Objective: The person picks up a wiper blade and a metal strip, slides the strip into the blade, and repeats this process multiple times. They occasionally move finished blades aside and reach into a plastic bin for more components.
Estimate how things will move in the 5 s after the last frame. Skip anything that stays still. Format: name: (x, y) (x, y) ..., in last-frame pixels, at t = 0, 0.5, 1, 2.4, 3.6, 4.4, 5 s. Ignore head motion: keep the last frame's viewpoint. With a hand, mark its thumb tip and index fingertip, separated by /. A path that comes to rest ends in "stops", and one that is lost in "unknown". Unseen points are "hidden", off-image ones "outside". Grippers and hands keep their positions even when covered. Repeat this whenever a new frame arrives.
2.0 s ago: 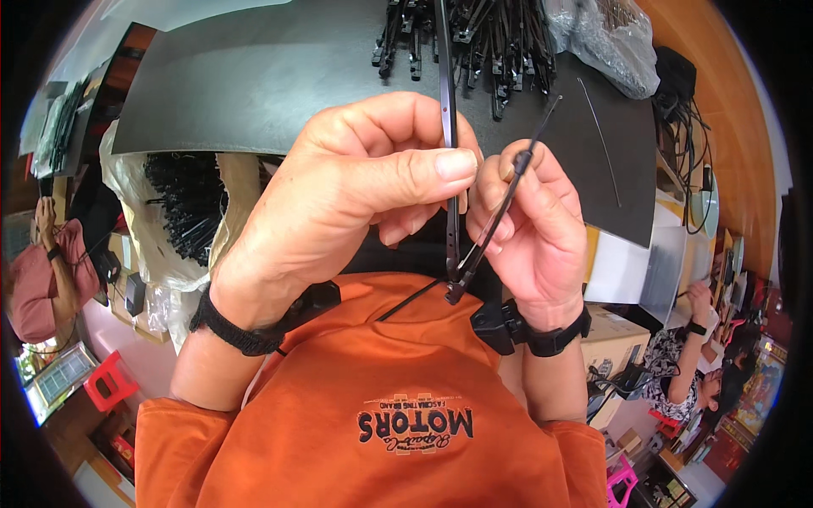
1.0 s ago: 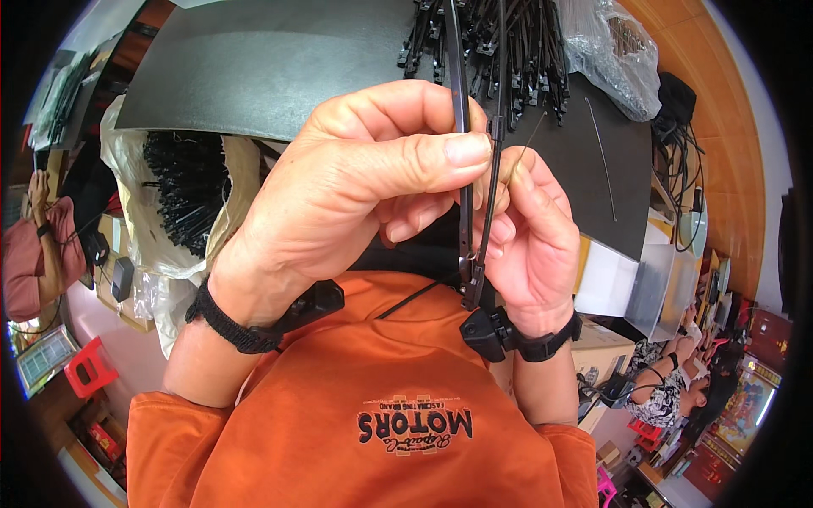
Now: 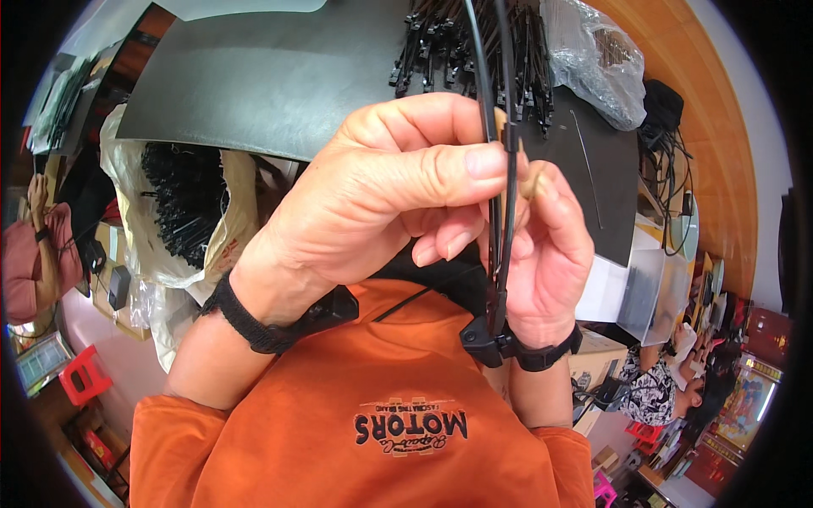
black hinged wiper blade: (490, 135) (516, 136) (533, 140) (506, 99) (475, 133) (496, 162) (494, 160)
thin metal strip: (528, 188) (614, 189) (546, 179) (526, 169) (538, 121) (552, 145) (545, 143)
left hand: (492, 143)/(505, 161) (533, 148)/(517, 177) (541, 157)/(514, 170) (521, 110)/(515, 131) (489, 160)/(479, 179) (500, 184)/(485, 180) (491, 189)/(480, 184)
right hand: (552, 182)/(537, 191) (629, 189)/(605, 185) (571, 175)/(546, 176) (547, 155)/(531, 166) (552, 136)/(534, 138) (575, 144)/(545, 142) (557, 141)/(538, 136)

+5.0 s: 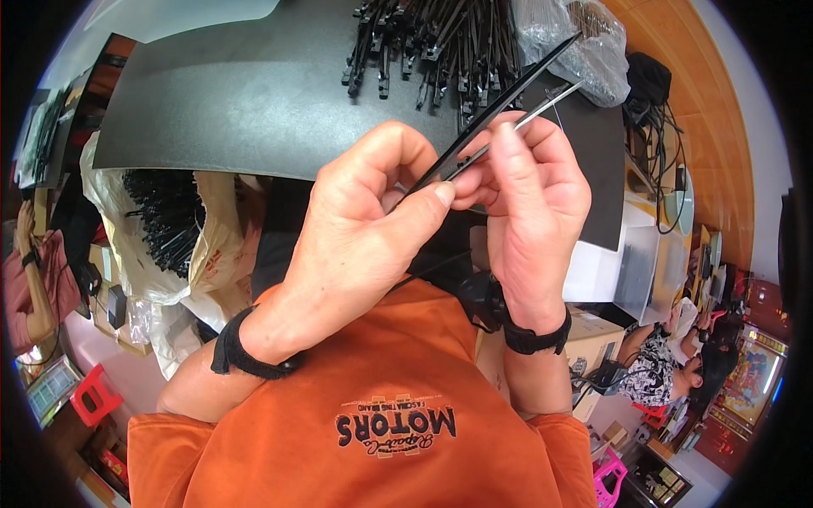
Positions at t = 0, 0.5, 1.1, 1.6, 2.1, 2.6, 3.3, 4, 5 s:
black hinged wiper blade: (447, 157) (438, 150) (445, 157) (455, 168) (458, 165) (311, 121) (268, 103) (353, 117) (389, 135)
thin metal strip: (506, 132) (510, 138) (521, 143) (528, 150) (512, 140) (370, 86) (298, 65) (409, 78) (468, 127)
left hand: (446, 190)/(434, 185) (446, 179)/(436, 181) (446, 181)/(445, 190) (446, 192)/(441, 203) (437, 198)/(429, 209) (305, 162)/(324, 176) (254, 131)/(286, 122) (341, 150)/(339, 159) (368, 176)/(372, 183)
right hand: (518, 129)/(497, 125) (504, 138)/(498, 134) (504, 142)/(513, 140) (499, 157)/(516, 152) (496, 153)/(576, 104) (457, 162)/(455, 129) (404, 117)/(388, 130) (386, 97)/(383, 122) (439, 146)/(429, 144)

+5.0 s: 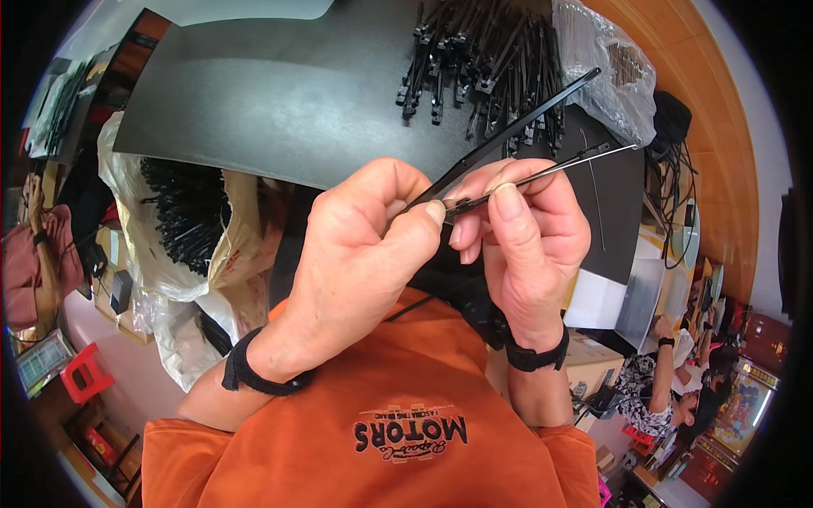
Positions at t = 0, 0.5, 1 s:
black hinged wiper blade: (457, 171) (277, 113) (247, 76)
thin metal strip: (533, 177) (303, 79) (263, 51)
left hand: (432, 207)/(432, 213) (261, 151)/(264, 130) (251, 95)/(239, 69)
right hand: (507, 192)/(494, 185) (554, 283)/(535, 277) unknown

